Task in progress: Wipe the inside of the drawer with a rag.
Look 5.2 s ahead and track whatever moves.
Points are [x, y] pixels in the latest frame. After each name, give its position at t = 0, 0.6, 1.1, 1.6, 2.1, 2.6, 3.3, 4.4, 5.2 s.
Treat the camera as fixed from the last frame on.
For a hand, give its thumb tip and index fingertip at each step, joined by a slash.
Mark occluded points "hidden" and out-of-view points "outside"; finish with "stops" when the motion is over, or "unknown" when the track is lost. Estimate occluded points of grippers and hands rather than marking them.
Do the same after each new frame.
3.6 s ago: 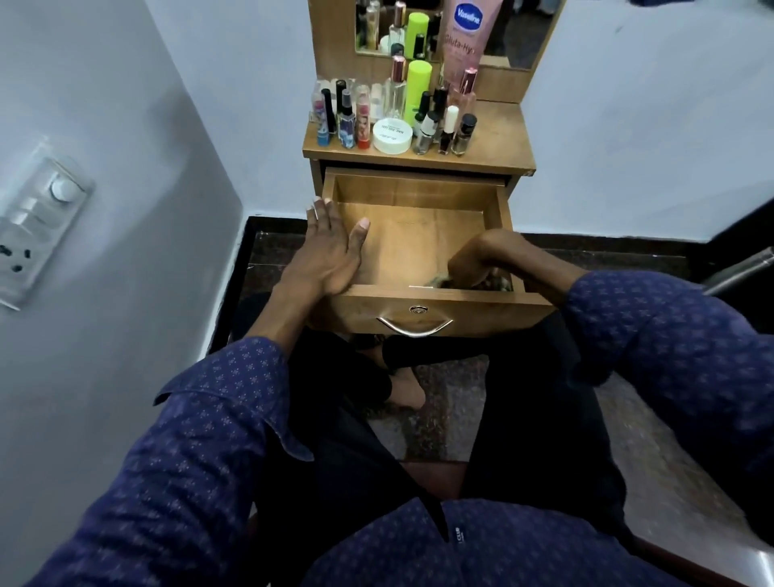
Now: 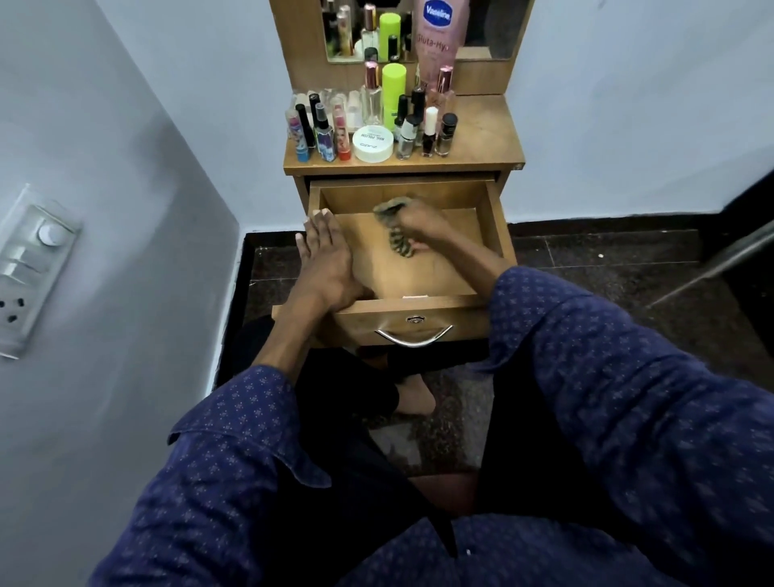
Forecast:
green checked rag: [397, 225] [430, 205] [425, 227] [455, 227] [458, 215] [459, 221] [444, 231] hidden [441, 256]
left hand: [373, 293]/[321, 214] [373, 294]/[322, 215] [374, 290]/[320, 215] [373, 290]/[320, 215] [372, 290]/[322, 215] [374, 292]/[320, 215] [375, 293]/[321, 215] [346, 229]/[322, 215] [353, 235]/[322, 215]
right hand: [388, 217]/[383, 226] [452, 200]/[438, 194] [434, 216]/[433, 226] [454, 242]/[474, 245] [483, 247]/[495, 239] [469, 225]/[485, 223] [454, 238]/[456, 232] [385, 271]/[388, 275] [444, 240]/[452, 247]

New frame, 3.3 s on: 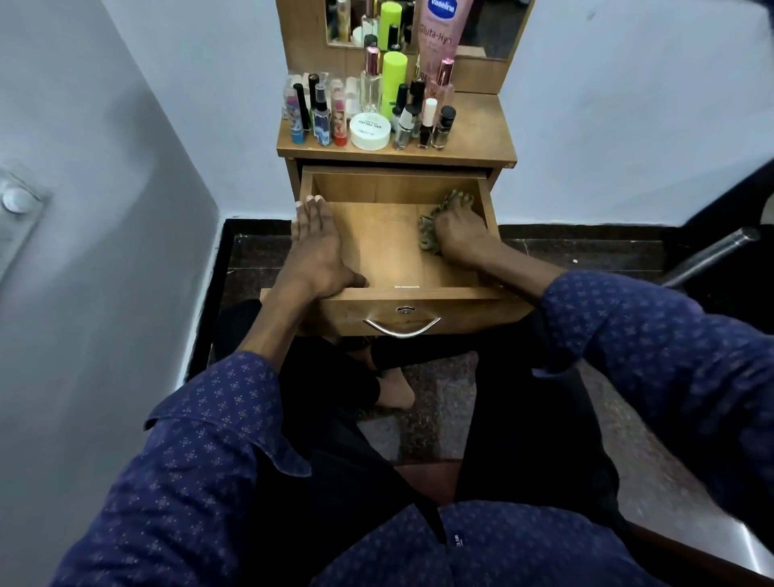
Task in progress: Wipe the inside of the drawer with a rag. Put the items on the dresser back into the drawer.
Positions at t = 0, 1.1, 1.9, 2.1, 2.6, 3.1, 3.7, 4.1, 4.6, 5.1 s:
green checked rag: [438, 223] hidden [435, 248] [455, 277] [391, 233] [434, 265] [491, 58] [474, 77] [478, 95] [478, 95]
pink Vaseline tube: [440, 33] [440, 33] [440, 33] [440, 33] [440, 33] [440, 33] [440, 33] [440, 33] [438, 28] outside
left hand: [366, 281]/[314, 200] [341, 214]/[316, 199] [348, 220]/[316, 200] [347, 218]/[317, 201] [345, 217]/[316, 201] [364, 225]/[336, 187] [428, 96]/[414, 73] [437, 54]/[419, 34] [449, 39]/[430, 11] [503, 27]/outside
right hand: [446, 231]/[447, 225] [378, 260]/[379, 264] [437, 232]/[444, 239] [452, 274]/[457, 269] [405, 241]/[399, 224] [451, 262]/[443, 261] [530, 71]/[516, 50] [486, 88]/[468, 82] [455, 10]/[462, 12] outside

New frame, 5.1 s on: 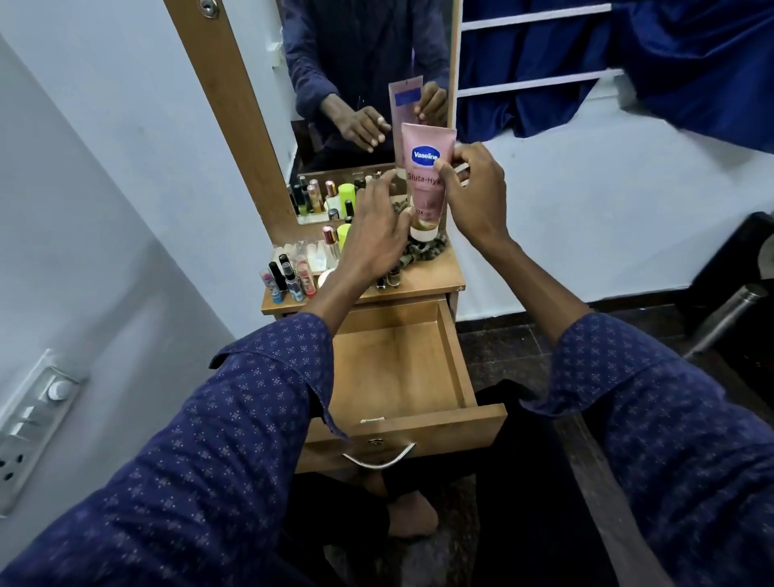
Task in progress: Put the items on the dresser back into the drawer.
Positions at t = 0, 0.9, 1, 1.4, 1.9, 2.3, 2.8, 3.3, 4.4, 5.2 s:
pink Vaseline tube: [426, 182] [417, 362] stops
clear box of false nails: [305, 257] [305, 257] [305, 257] [305, 257] [305, 257] [305, 257] [283, 261] [262, 266] [245, 322] [338, 351]
left hand: [409, 209]/[392, 175] [421, 360]/[414, 350] [414, 360]/[415, 355] [407, 381]/[414, 353] [408, 377]/[420, 353] [337, 299]/[345, 289] [240, 254]/[250, 274] [256, 265]/[251, 276] [224, 354]/[227, 353] [316, 377]/[308, 351]
right hand: [438, 161]/[448, 165] [422, 354]/[429, 342] [417, 361]/[422, 353] [415, 361]/[422, 360] [416, 357]/[423, 355] [361, 286]/[359, 286] [244, 229]/[285, 249] [222, 236]/[269, 263] [276, 321]/[286, 323] [364, 357]/[363, 356]

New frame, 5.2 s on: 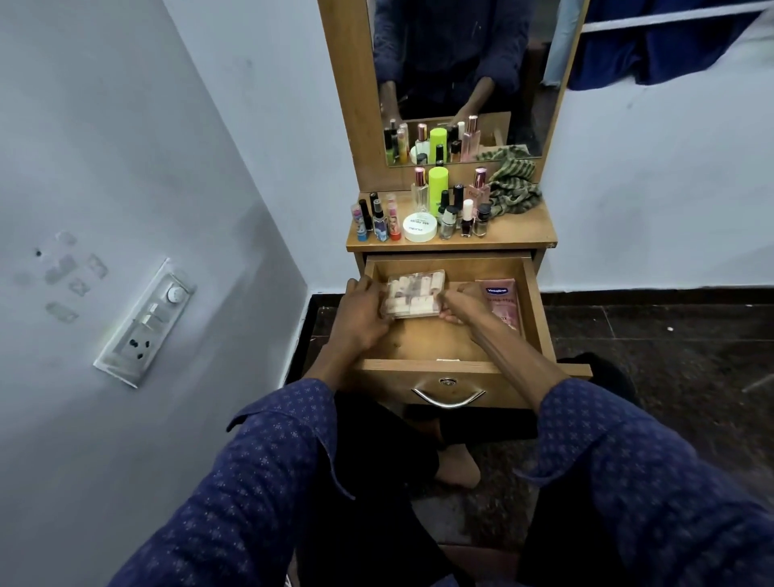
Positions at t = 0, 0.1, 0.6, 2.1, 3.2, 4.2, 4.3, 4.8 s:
green nail polish bottle: [375, 203] [375, 203] [375, 203] [374, 201] [399, 177] [375, 325] stops
beige nail polish bottle: [458, 198] [458, 198] [458, 198] [457, 198] [443, 169] [390, 319] [389, 324] [383, 326]
left hand: [392, 316]/[386, 291] [388, 319]/[383, 294] [386, 316]/[384, 299] [362, 193]/[370, 190] [386, 159]/[388, 155] [375, 314]/[371, 306] [373, 312]/[371, 306] [375, 322]/[369, 310]
right hand: [439, 304]/[438, 303] [432, 305]/[433, 306] [424, 317]/[428, 308] [455, 187]/[459, 177] [447, 140]/[450, 133] [406, 301]/[385, 308] [403, 303]/[384, 312] [403, 319]/[385, 303]

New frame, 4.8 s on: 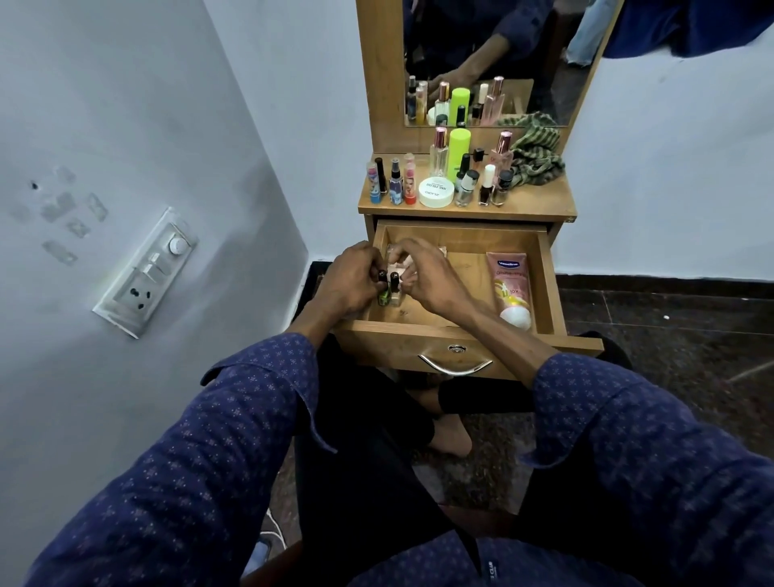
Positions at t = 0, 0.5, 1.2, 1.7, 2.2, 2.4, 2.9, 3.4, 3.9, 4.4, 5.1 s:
silver glitter nail polish bottle: [464, 190] [464, 190] [464, 190] [464, 190] [469, 190] [471, 200] [415, 290] [383, 309] stops
dark glitter nail polish bottle: [502, 189] [502, 189] [502, 189] [502, 189] [509, 189] [506, 201] [436, 298] [399, 310] [394, 313] stops
left hand: [384, 288]/[379, 274] [383, 288]/[381, 274] [418, 202]/[416, 201] [471, 178]/[468, 162] [474, 187]/[474, 177] [475, 202]/[470, 189] [417, 290]/[413, 278] [383, 316]/[384, 302] [384, 320]/[385, 304] [394, 304]/[390, 289] [407, 178]/[405, 178]
right hand: [414, 285]/[397, 267] [409, 305]/[401, 282] [490, 161]/[484, 163] [504, 180]/[514, 168] [510, 191]/[515, 179] [504, 200]/[514, 190] [432, 299]/[445, 286] [394, 316]/[405, 299] [387, 323]/[399, 306] [408, 304]/[418, 298] [495, 174]/[501, 155]

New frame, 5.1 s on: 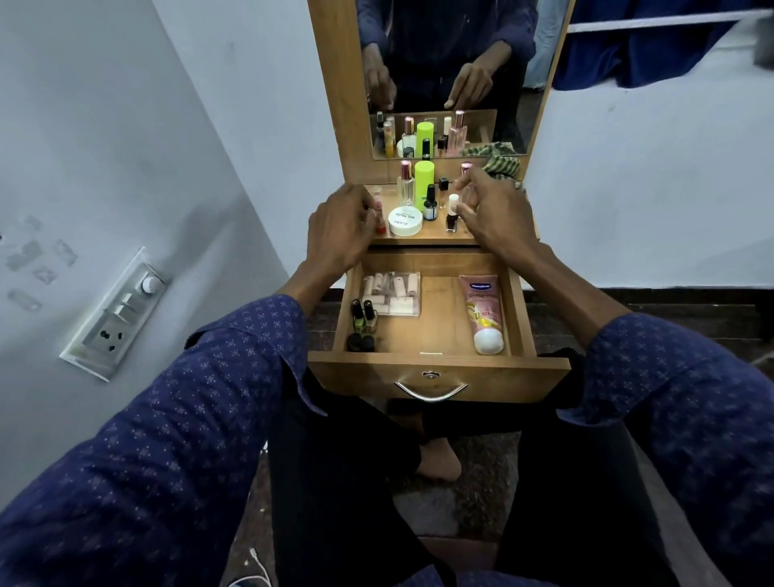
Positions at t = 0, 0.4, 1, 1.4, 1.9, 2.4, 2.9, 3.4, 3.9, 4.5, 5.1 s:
dark nail polish with white cap: [452, 213] [452, 213] [449, 213] [435, 196] [437, 204] [431, 261] [409, 283] [391, 314] [378, 327] [377, 328] [373, 331]
maroon nail polish with black cap: [351, 207] [351, 208] [350, 203] [348, 160] [394, 199] [392, 265] [363, 303] [358, 315] [356, 324] [359, 327] [359, 334]
left hand: [373, 211]/[372, 211] [352, 192]/[345, 181] [345, 191]/[343, 194] [339, 147]/[340, 141] [379, 189]/[388, 183] [395, 239]/[380, 249] [371, 278]/[350, 285] [366, 298]/[342, 303] [362, 307]/[344, 309] [364, 319]/[350, 310] [358, 331]/[352, 315]
right hand: [457, 204]/[461, 186] [453, 203]/[458, 187] [451, 205]/[456, 195] [441, 189]/[445, 182] [451, 197]/[449, 188] [438, 238]/[448, 246] [420, 268]/[417, 268] [414, 304]/[388, 307] [396, 325]/[374, 324] [386, 336]/[379, 319] [386, 342]/[383, 331]

